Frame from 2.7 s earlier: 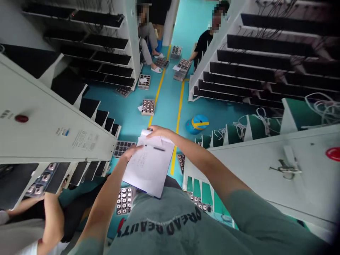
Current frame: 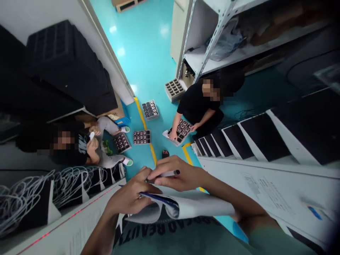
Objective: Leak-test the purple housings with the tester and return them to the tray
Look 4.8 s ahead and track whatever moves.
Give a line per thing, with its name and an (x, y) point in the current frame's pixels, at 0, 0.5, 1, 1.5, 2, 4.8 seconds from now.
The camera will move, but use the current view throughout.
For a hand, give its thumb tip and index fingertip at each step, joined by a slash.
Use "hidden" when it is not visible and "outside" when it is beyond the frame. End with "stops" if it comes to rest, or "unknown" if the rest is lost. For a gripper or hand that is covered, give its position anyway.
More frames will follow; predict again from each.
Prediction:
blue clipboard with white sheets: (183, 206) (178, 138) (170, 66) (165, 19) outside hidden
pen with black cap: (164, 175) (164, 100) (189, 7) (189, 22) hidden hidden
small white paper slip: (144, 215) (148, 128) (151, 49) (152, 8) outside outside
left hand: (158, 200)/(162, 199) (158, 117)/(157, 125) unknown
right hand: (157, 185)/(150, 182) (157, 101)/(152, 104) (183, 6)/(179, 27) (181, 16)/(182, 32) outside unknown

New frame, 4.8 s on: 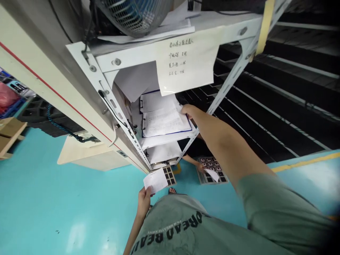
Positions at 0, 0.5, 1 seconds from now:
pen with black cap: hidden (160, 104) (153, 115)
small white paper slip: (156, 181) (148, 189) (141, 201)
left hand: (153, 185)/(154, 189) (144, 194)/(146, 201) (136, 205)/(141, 212)

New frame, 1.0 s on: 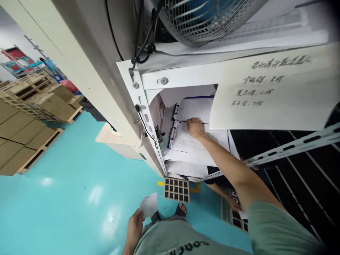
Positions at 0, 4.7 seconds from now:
small white paper slip: (148, 206) (70, 85)
right hand: (187, 125)/(187, 122) (70, 84)/(71, 86)

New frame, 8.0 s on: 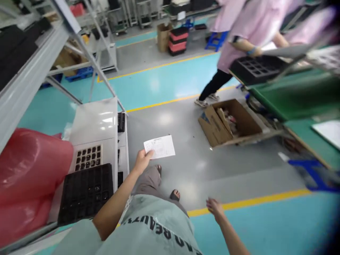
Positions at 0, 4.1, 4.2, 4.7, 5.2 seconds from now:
small white paper slip: (159, 147) outside outside outside outside
right hand: (201, 170)/(199, 174) outside outside outside outside

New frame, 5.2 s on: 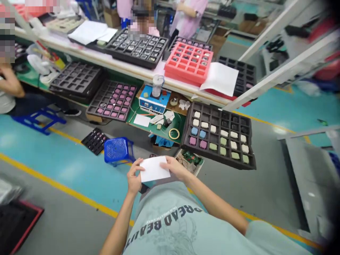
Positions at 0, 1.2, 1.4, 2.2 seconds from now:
small white paper slip: (155, 169) (172, 121) (173, 116) (229, 128)
blue plastic stool: (117, 150) hidden hidden (132, 139)
right hand: (160, 161)/(158, 160) (169, 122)/(170, 124) (173, 119)/(175, 120) (228, 132)/(228, 130)

